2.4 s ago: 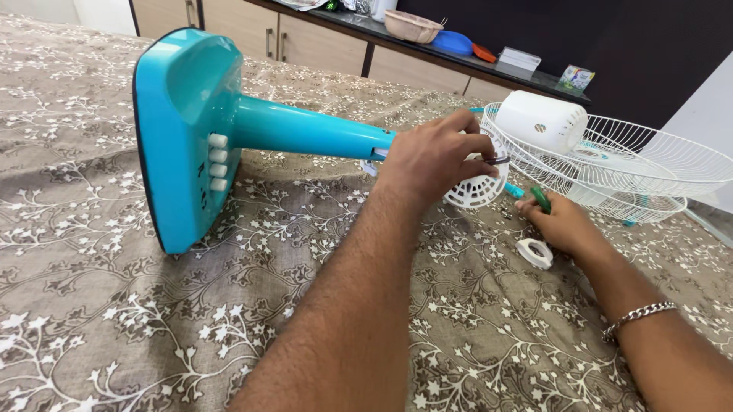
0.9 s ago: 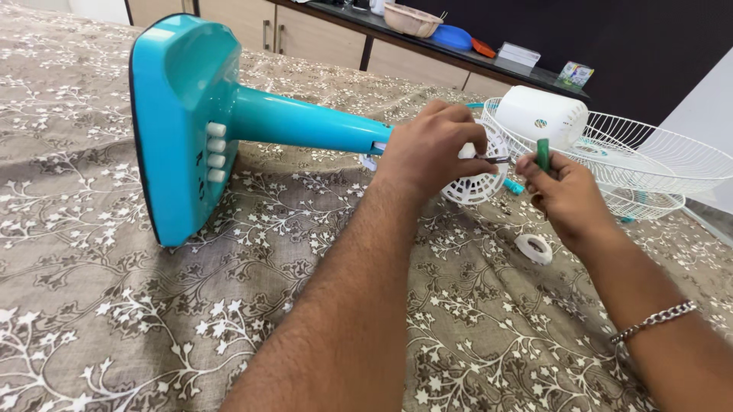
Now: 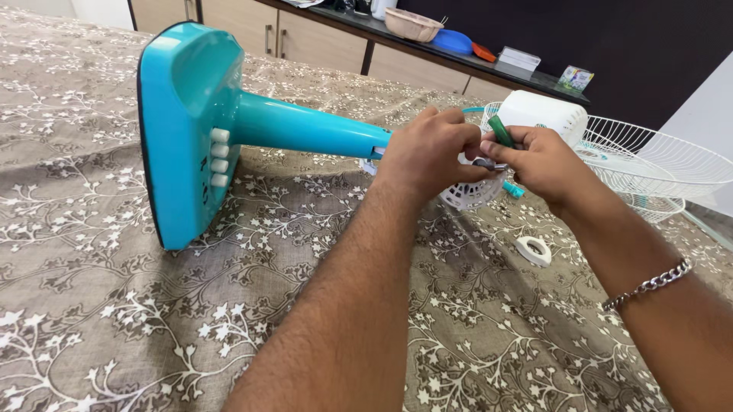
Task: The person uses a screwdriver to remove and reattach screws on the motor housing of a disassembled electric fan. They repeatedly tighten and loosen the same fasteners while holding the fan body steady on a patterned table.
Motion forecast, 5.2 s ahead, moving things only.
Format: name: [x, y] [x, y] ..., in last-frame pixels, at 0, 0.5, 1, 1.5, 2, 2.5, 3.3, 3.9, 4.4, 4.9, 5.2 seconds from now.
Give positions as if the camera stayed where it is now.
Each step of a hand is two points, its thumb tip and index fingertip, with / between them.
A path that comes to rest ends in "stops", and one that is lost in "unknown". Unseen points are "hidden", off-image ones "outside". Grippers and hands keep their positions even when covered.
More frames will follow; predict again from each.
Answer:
green-handled screwdriver: [503, 135] [500, 132] [502, 129] [500, 131] [498, 136] [504, 132] [558, 130] [538, 139] [531, 141] [531, 136] [524, 136]
white perforated fan motor housing: [471, 183] [470, 182] [472, 181] [471, 181] [471, 182] [472, 183] [473, 166] stops
left hand: [490, 177]/[466, 155] [491, 173]/[463, 152] [492, 175]/[465, 154] [493, 176]/[463, 156] [494, 180]/[463, 157] [494, 176]/[463, 155] [495, 182]/[464, 123] [498, 178]/[459, 121] stops
right hand: [489, 148]/[484, 148] [484, 144]/[479, 143] [487, 141]/[483, 146] [483, 142]/[486, 141] [484, 149]/[482, 148] [483, 145]/[484, 147] [540, 128]/[527, 124] [521, 139]/[531, 131] [515, 143]/[525, 136] [510, 139]/[521, 133] [502, 139]/[534, 105]

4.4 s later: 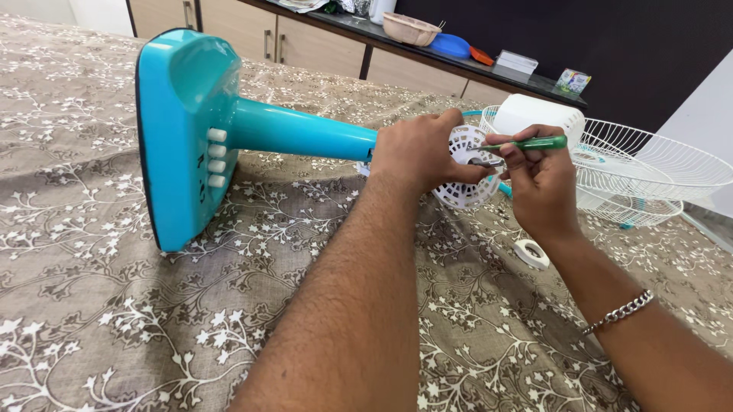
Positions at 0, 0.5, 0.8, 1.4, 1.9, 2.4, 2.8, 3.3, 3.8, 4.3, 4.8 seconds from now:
green-handled screwdriver: [525, 144] [525, 139] [518, 139] [509, 135] [502, 134] [506, 136] [497, 140] [504, 135] [506, 136] [514, 136] [511, 131]
right hand: [510, 146]/[519, 140] [504, 142]/[515, 136] [497, 142]/[527, 108] [509, 125]/[514, 101] [504, 121]/[507, 90] [518, 142]/[522, 105] [499, 135]/[507, 121] [509, 133]/[516, 111] [502, 139]/[513, 114] [515, 144]/[532, 103] [509, 141]/[525, 92]

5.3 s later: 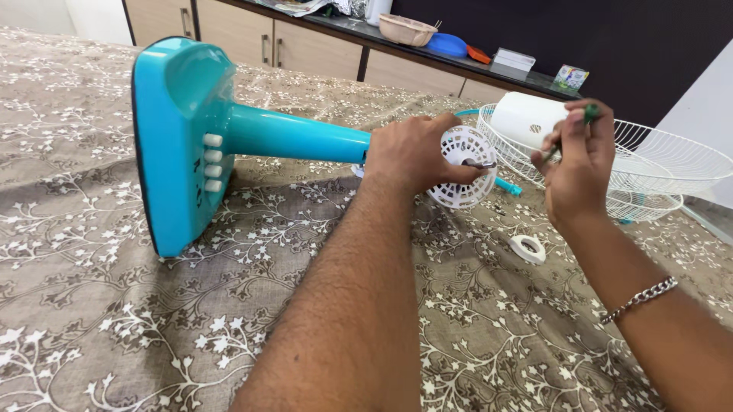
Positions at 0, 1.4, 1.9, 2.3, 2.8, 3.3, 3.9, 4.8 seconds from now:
green-handled screwdriver: [572, 132] [507, 203] [512, 190] [518, 188] [500, 191] [555, 171] [521, 188] [493, 188]
right hand: [576, 116]/[564, 119] [494, 213]/[506, 223] [497, 204]/[500, 211] [497, 206]/[499, 206] [486, 199]/[494, 205] [518, 170]/[510, 170] [482, 193]/[475, 192] [465, 192]/[460, 197]

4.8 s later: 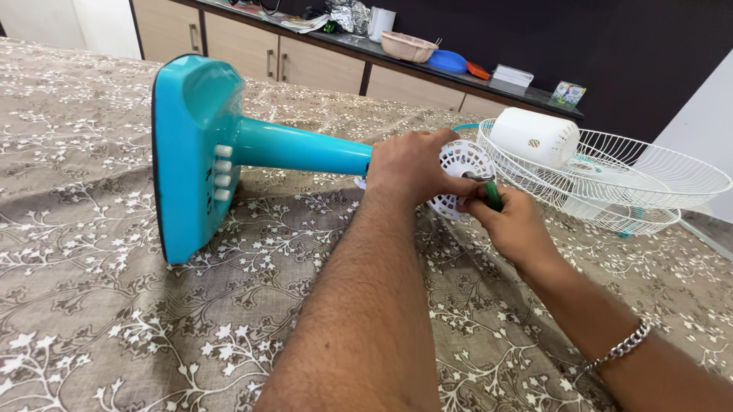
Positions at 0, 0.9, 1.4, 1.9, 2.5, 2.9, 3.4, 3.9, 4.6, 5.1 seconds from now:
green-handled screwdriver: [493, 198] [497, 200] [494, 198] [537, 202] [523, 193] [516, 193] [517, 190] [506, 191] [488, 199] [490, 203]
right hand: [465, 202]/[460, 206] [470, 201]/[462, 206] [463, 201]/[461, 204] [542, 172]/[521, 191] [509, 194]/[503, 188] [500, 191]/[513, 183] [501, 189]/[511, 182] [479, 195]/[516, 167] [485, 207]/[485, 189] [478, 211]/[482, 196]

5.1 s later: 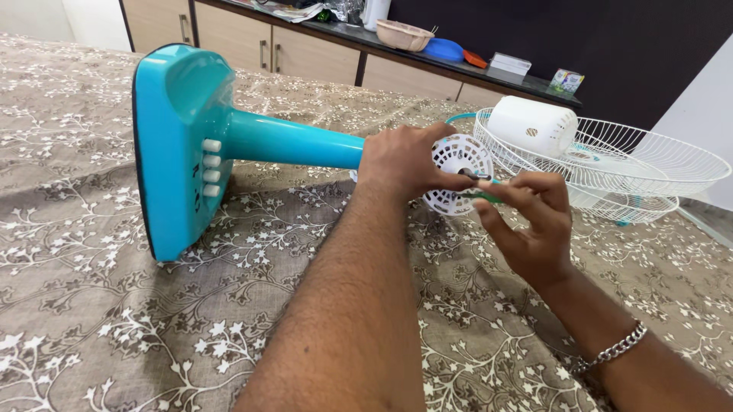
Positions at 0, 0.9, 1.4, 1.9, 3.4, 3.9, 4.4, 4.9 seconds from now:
green-handled screwdriver: [488, 197] [473, 195] [496, 192] [495, 188] [485, 188] [480, 189] [487, 191] [488, 189]
right hand: [475, 205]/[480, 189] [468, 205]/[478, 187] [479, 199]/[494, 169] [487, 199]/[500, 170] [472, 197]/[482, 173] [471, 198]/[483, 184] [476, 194]/[485, 184] [485, 196]/[488, 174]

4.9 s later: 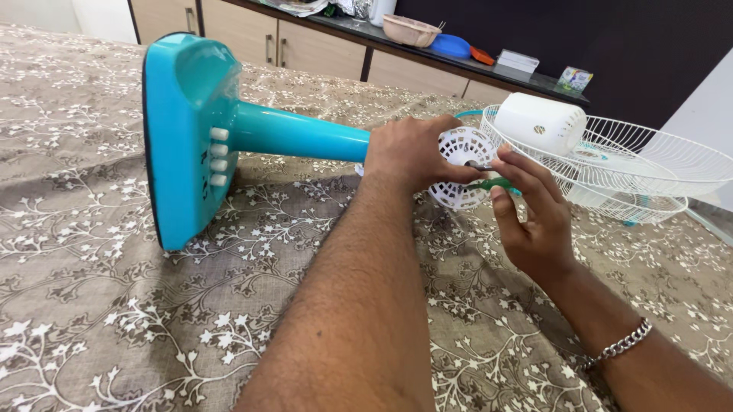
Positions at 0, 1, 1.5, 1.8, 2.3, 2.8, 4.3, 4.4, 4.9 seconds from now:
green-handled screwdriver: [495, 184] [576, 181] [530, 193] [517, 197] [506, 191] [532, 162] [515, 152] [507, 153] [502, 145]
white perforated fan motor housing: [463, 168] [462, 167] [462, 168] [462, 170] [462, 169] [461, 170] [458, 157] stops
left hand: [485, 186]/[453, 123] [486, 186]/[453, 123] [484, 187]/[453, 125] [483, 190]/[454, 124] [484, 191]/[456, 125] [482, 188]/[455, 126] [438, 200]/[429, 116] [439, 206]/[427, 121] [437, 196]/[418, 123]
right hand: [491, 192]/[495, 170] [600, 143]/[583, 143] [508, 202]/[519, 218] [500, 212]/[503, 219] [493, 201]/[507, 214] [512, 168]/[507, 174] [468, 151]/[482, 115] [465, 149]/[473, 123] [459, 147]/[463, 130]

